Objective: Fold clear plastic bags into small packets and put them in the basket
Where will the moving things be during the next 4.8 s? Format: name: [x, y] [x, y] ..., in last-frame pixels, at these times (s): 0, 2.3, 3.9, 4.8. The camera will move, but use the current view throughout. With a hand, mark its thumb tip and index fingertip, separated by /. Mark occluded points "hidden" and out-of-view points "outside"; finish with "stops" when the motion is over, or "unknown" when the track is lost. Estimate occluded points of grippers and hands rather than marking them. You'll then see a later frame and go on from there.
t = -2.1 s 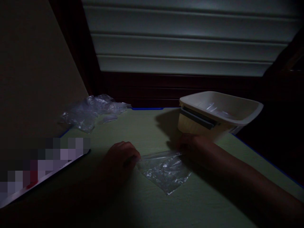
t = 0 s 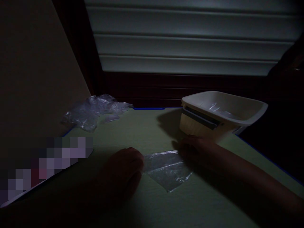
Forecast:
clear plastic bag: [167, 168] [164, 165] [160, 166] [156, 166]
left hand: [137, 168]/[142, 172] [139, 166]/[146, 173] [146, 178]/[149, 174] [139, 180]/[155, 177]

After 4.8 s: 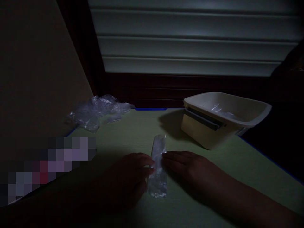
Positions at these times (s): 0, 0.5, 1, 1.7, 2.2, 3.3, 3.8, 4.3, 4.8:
clear plastic bag: [158, 166] [157, 163] [158, 160] [158, 158] [158, 159] [156, 158] stops
left hand: [142, 181]/[158, 177] [141, 179]/[158, 174] [150, 173]/[154, 174] [154, 172]/[152, 178] [151, 170]/[152, 173] [151, 171]/[155, 168] [152, 174]/[155, 177] [153, 169]/[160, 174] [154, 170]/[157, 172]
right hand: [171, 170]/[160, 165] [166, 176]/[161, 177] [171, 173]/[163, 175] [165, 173]/[162, 177] [161, 173]/[162, 183] [164, 174]/[167, 172] [164, 171]/[162, 172] [164, 177]/[157, 177] [168, 171]/[164, 172]

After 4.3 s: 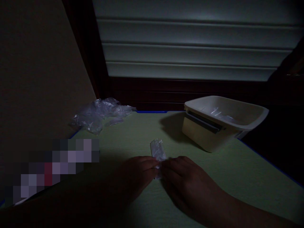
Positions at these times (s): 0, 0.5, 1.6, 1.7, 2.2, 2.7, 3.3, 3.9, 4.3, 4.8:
clear plastic bag: [159, 157] [158, 159] [159, 159] [160, 159] [159, 159] [161, 164] [157, 173] [152, 177] [155, 175] [153, 165]
left hand: [155, 170]/[163, 175] [156, 171]/[159, 174] [153, 169]/[161, 167] [151, 172]/[161, 169] [151, 168]/[158, 168] [153, 170]/[156, 167] [152, 163]/[155, 169] [152, 167]/[152, 165] [151, 162]/[147, 166] [149, 156]/[148, 163]
right hand: [166, 179]/[159, 179] [170, 172]/[166, 173] [169, 175]/[157, 170] [169, 174]/[158, 171] [170, 171]/[159, 170] [167, 169]/[164, 177] [166, 173]/[161, 169] [161, 175]/[160, 173] [165, 170]/[165, 173] [164, 162]/[164, 159]

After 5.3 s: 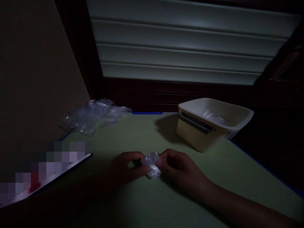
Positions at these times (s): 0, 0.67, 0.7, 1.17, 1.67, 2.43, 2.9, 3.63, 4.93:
clear plastic bag: [152, 165] [164, 151] [166, 144] [214, 115] [205, 116] hidden hidden hidden hidden
clear plastic bag: hidden hidden hidden hidden hidden hidden hidden [87, 123] [133, 150]
right hand: [155, 163]/[159, 167] [176, 151]/[168, 153] [180, 148]/[171, 149] [220, 109]/[216, 109] [201, 129]/[199, 130] unknown

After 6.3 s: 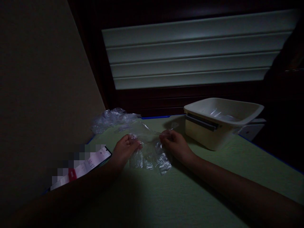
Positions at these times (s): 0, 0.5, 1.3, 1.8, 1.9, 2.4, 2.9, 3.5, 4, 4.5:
clear plastic bag: [151, 151] [150, 146] [161, 179] [161, 180] [160, 179] [160, 177] [160, 170] [154, 165] [164, 170] [165, 173]
left hand: [142, 142]/[137, 140] [133, 135]/[132, 138] [143, 148]/[144, 148] [144, 152]/[151, 153] [148, 158]/[154, 159] [146, 159]/[157, 155] [150, 160]/[154, 152] [146, 155]/[150, 147] [147, 155]/[150, 148] [149, 157]/[148, 145]
right hand: [161, 138]/[161, 138] [168, 132]/[166, 132] [172, 120]/[170, 131] [159, 153]/[158, 156] [160, 152]/[157, 155] [167, 148]/[158, 145] [175, 139]/[167, 136] [159, 178]/[156, 166] [207, 212]/[208, 216] [165, 181]/[166, 185]

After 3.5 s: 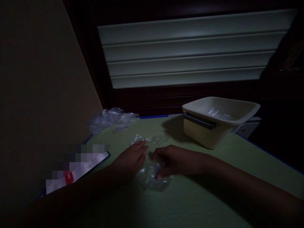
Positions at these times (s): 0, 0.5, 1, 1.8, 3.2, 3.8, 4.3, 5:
clear plastic bag: [153, 165] [163, 170] [163, 173] [165, 172] [165, 173] [164, 166] [160, 156] [163, 157]
left hand: [144, 155]/[148, 147] [146, 155]/[149, 147] [148, 157]/[146, 145] [147, 159]/[141, 143] [147, 157]/[150, 146] [151, 170]/[154, 152] stops
right hand: [158, 178]/[154, 166] [206, 212]/[207, 216] [164, 181]/[165, 185] [161, 151]/[167, 139] [156, 154]/[159, 140] [168, 150]/[171, 138] [156, 183]/[156, 185] [157, 191]/[161, 192]

